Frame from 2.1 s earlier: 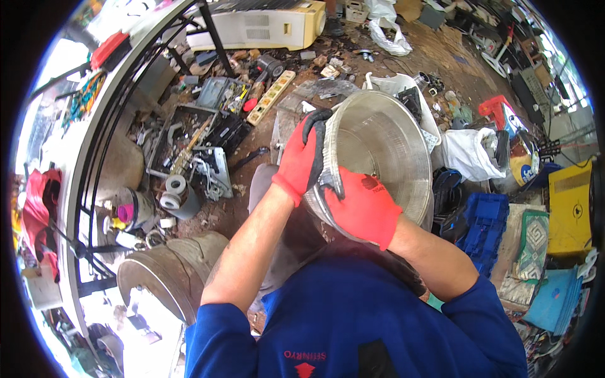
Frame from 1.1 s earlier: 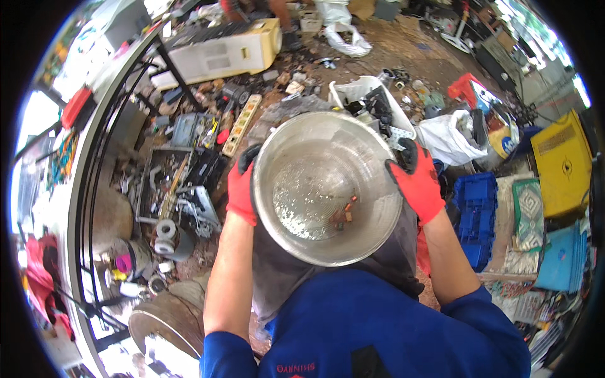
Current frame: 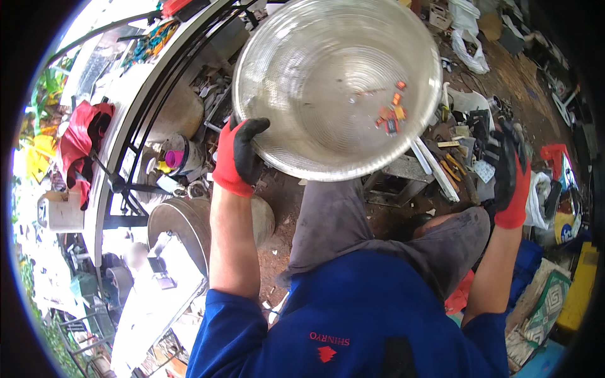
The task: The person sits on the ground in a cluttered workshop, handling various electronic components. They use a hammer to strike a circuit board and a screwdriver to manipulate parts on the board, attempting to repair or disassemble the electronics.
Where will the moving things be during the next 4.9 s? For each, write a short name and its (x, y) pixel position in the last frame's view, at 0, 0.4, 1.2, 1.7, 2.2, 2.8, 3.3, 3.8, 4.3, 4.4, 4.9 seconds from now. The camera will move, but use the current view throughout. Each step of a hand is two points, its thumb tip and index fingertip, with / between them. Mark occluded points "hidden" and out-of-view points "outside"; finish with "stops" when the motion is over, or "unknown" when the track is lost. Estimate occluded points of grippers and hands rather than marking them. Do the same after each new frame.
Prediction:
round metal basin: (336, 87) (259, 149) (296, 181) (286, 189) (296, 177) (280, 178) (278, 174) (276, 177) (319, 174) stops
long white light fixture housing: (427, 163) (427, 163) (427, 163) (427, 163) (427, 163) (427, 163) (445, 139) (447, 135) (415, 147) (417, 151) (405, 131)
left hand: (261, 124)/(264, 111) (239, 189)/(243, 188) (269, 199)/(259, 190) (254, 187)/(240, 182) (285, 130)/(286, 119) (275, 180)/(252, 168) (261, 157)/(253, 153) (253, 171)/(244, 168) (360, 141)/(355, 133) (392, 166)/(384, 161) (394, 146)/(394, 150)
right hand: (509, 147)/(501, 126) (488, 190)/(487, 178) (486, 203)/(488, 190) (452, 222)/(457, 204) (443, 229)/(446, 216) (433, 186)/(442, 168) (433, 185)/(436, 165) (434, 180)/(441, 163) (397, 188)/(407, 167) (398, 190)/(406, 166) (426, 190)/(435, 173)

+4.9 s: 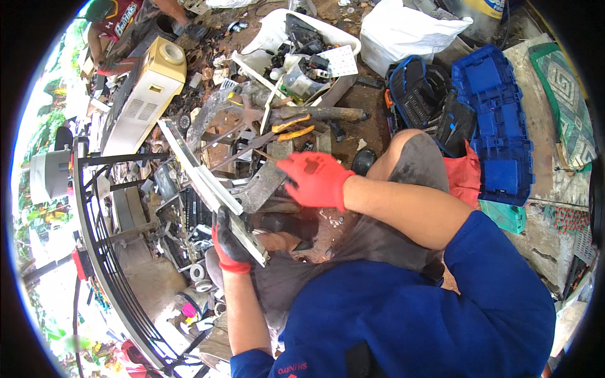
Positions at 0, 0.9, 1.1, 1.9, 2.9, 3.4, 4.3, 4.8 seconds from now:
long white light fixture housing: (210, 194) (242, 195) (243, 199) (242, 192) (240, 186) (241, 188) (249, 178) (248, 181)
wooden-handled screwdriver: (282, 165) (281, 164) (284, 170) (289, 149) stops
rusty claw hammer: (301, 113) (301, 113) (301, 113) (299, 106) (303, 100) (293, 108) (285, 146) (286, 111)
left hand: (221, 209)/(233, 200) (248, 202)/(253, 198) (250, 201)/(252, 197) (268, 213)/(251, 206) (269, 210)/(249, 204) (270, 216)/(271, 216) (287, 210)/(281, 211) (288, 210)/(286, 207)
right hand: (289, 191)/(281, 163) (300, 175)/(294, 149) (304, 174)/(294, 149) (323, 110)/(321, 85) (323, 114)/(319, 90) (316, 119)/(312, 93) (327, 197)/(318, 158) (322, 182)/(319, 155)

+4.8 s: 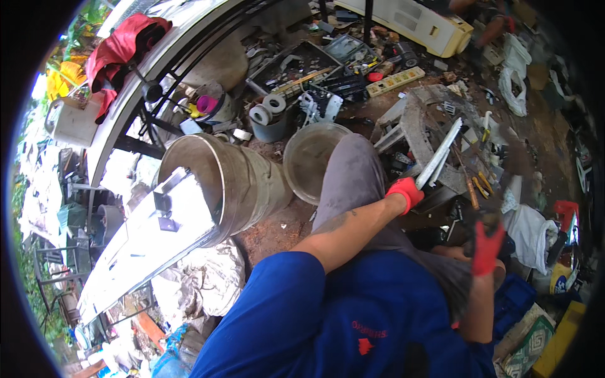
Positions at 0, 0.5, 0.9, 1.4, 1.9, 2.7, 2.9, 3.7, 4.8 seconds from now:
long white light fixture housing: (439, 155) (438, 154) (428, 153) (422, 142) (429, 151) (432, 158) (426, 153) (436, 165) (461, 139)
rusty claw hammer: (506, 184) (532, 177) (471, 172) (446, 159) (491, 168) (465, 169) (494, 152) (453, 189) (468, 184)
left hand: (422, 195)/(414, 190) (418, 193)/(407, 186) (411, 188)/(400, 183) (402, 178)/(396, 187) (407, 187)/(396, 185) (415, 188)/(399, 184) (411, 192)/(393, 189) (413, 199)/(398, 193) (425, 172)/(425, 167)
right hand: (475, 221)/(485, 212) (485, 211)/(499, 201) (455, 194)/(469, 187) (444, 205)/(459, 194) (470, 201)/(482, 193) (450, 205)/(460, 199) (466, 196)/(482, 186) (445, 221)/(456, 217) (457, 151)/(467, 140)

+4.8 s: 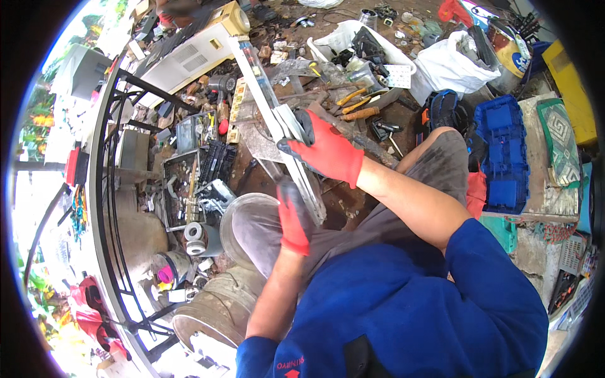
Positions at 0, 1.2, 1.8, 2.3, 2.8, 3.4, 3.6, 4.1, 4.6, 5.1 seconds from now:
long white light fixture housing: (279, 130) (261, 188) (238, 193) (228, 197) (255, 203) (257, 193) (264, 201) (279, 204) (284, 196) (308, 175)
long green circuit board: (265, 99) (229, 199) (203, 205) (213, 192) (237, 191) (255, 181) (251, 185) (262, 192) (275, 181) hidden
left hand: (290, 186)/(292, 174) (160, 228)/(166, 194) (153, 233)/(162, 202) (217, 189)/(222, 171) (239, 197)/(232, 163) (231, 182)/(244, 144) (211, 175)/(232, 141) (195, 165)/(241, 152) (233, 142)/(261, 140) (274, 129)/(286, 124)
right hand: (285, 146)/(287, 120) (373, 162)/(367, 152) (365, 169)/(359, 168) (239, 212)/(212, 161) (225, 185)/(211, 163) (261, 158)/(245, 143) (263, 165)/(246, 149) (281, 171)/(263, 160) (297, 167)/(283, 147) (306, 170)/(290, 135)

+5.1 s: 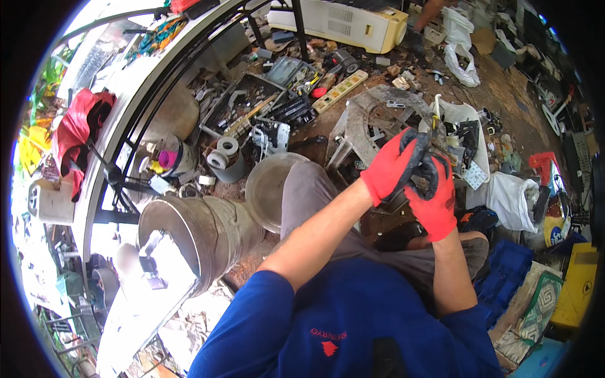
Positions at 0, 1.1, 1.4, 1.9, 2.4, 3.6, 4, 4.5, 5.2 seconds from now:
long white light fixture housing: (408, 189) (376, 195) (385, 197) (367, 153) (362, 160) (259, 132) (133, 98) hidden hidden
long green circuit board: hidden (380, 177) (387, 180) (410, 247) (398, 234) hidden hidden hidden (380, 237)
clear plastic cover strip: hidden hidden hidden (404, 195) (367, 194) stops
left hand: (418, 140)/(422, 144) (391, 155)/(395, 126) (384, 127)/(389, 129) (350, 89)/(361, 107) (313, 94)/(333, 109) (321, 196)/(323, 174) (134, 101)/(153, 91) (83, 51)/(100, 46) (362, 215)/(363, 214)
right hand: (407, 184)/(425, 155) (386, 174)/(386, 163) (394, 189)/(395, 178) (424, 199)/(424, 187) (390, 243)/(401, 221) (368, 243)/(368, 196) (384, 233)/(386, 201) (390, 236)/(394, 215) (378, 257)/(367, 240)

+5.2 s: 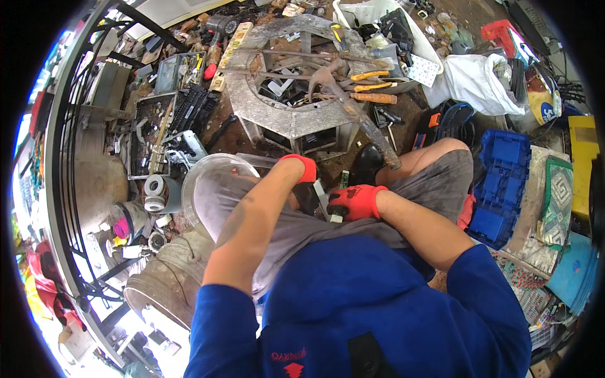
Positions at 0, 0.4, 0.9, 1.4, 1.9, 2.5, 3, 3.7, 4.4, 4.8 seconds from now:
long green circuit board: (341, 194) (347, 175) (340, 167) (345, 176) (346, 168) (352, 176) (350, 166) (342, 174) (337, 166) (370, 146)
broken white plastic strips: (321, 197) (321, 197) (320, 190) (316, 183) (322, 183) (331, 178) (281, 172) hidden hidden hidden
left hand: (310, 180)/(312, 175) (338, 210)/(337, 200) (336, 207)/(331, 198) (331, 210)/(329, 205) (328, 204)/(330, 196) (316, 192)/(316, 183) (275, 170)/(283, 141) unknown
right hand: (348, 217)/(328, 203) (348, 186)/(344, 169) (347, 176)/(345, 154) (347, 180)/(345, 161) (349, 176)/(349, 157) (358, 180)/(358, 162) (355, 167)/(356, 149) (353, 168)/(355, 149) (355, 168)/(358, 145) (425, 166)/(427, 142)

